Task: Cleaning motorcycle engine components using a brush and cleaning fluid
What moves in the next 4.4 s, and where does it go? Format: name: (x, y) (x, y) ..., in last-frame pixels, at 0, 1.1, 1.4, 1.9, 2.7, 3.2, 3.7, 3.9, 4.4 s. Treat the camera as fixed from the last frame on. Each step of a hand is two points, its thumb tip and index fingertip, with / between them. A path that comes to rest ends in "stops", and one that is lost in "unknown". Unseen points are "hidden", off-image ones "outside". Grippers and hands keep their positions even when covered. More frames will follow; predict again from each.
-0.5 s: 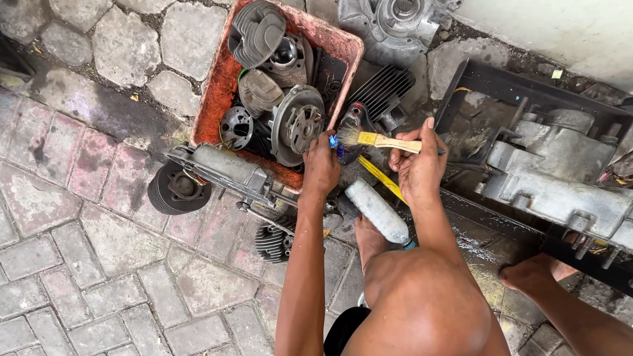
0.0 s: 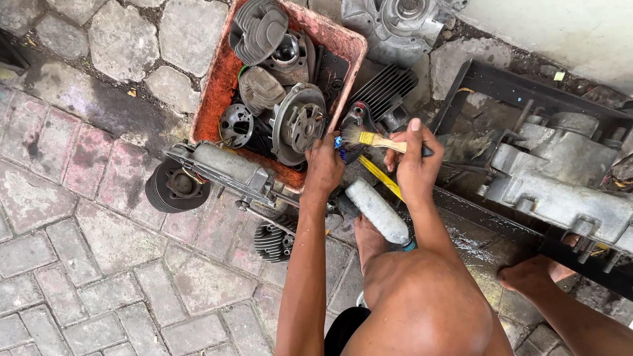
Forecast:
wooden-handled paintbrush with yellow ferrule: (386, 143) (381, 147) (390, 140) (512, 203) outside (564, 281) (563, 278) (547, 268) (527, 254)
blue soap paste sachet: (338, 144) (337, 143) (325, 137) (355, 178) stops
left hand: (332, 154)/(339, 136) (337, 154)/(335, 136) (322, 146)/(311, 124) (382, 146)/(363, 119) (588, 253)/(600, 225) (594, 245)/(589, 222) (599, 251)/(594, 230) (605, 256)/(600, 235) (612, 264)/(609, 239)
right hand: (416, 125)/(394, 144) (418, 134)/(403, 146) (436, 121)/(416, 138) (596, 204)/(559, 217) outside (555, 279)/(568, 268) (557, 279)/(568, 265) (539, 272)/(543, 259) (518, 268)/(515, 257)

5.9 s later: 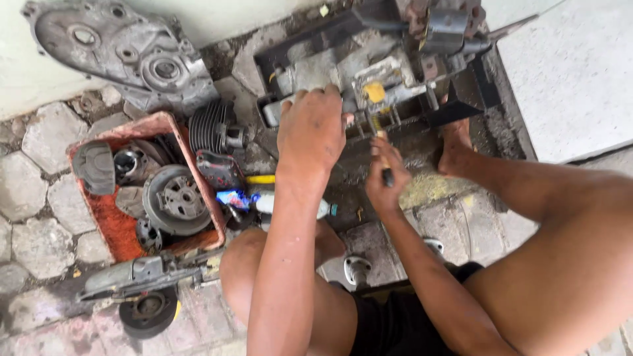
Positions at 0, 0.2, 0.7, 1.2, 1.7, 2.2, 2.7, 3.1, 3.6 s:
wooden-handled paintbrush with yellow ferrule: (382, 143) (382, 146) (387, 140) (388, 145) (369, 141) (370, 141) (356, 150) (360, 147) (376, 133)
right hand: (377, 150)/(375, 140) (381, 149)/(380, 135) (385, 145)/(383, 135) (383, 150)/(382, 137) (366, 142)/(360, 140) (368, 149)/(361, 151) (347, 155)/(342, 154) (351, 162)/(348, 152) (367, 158)/(370, 138)

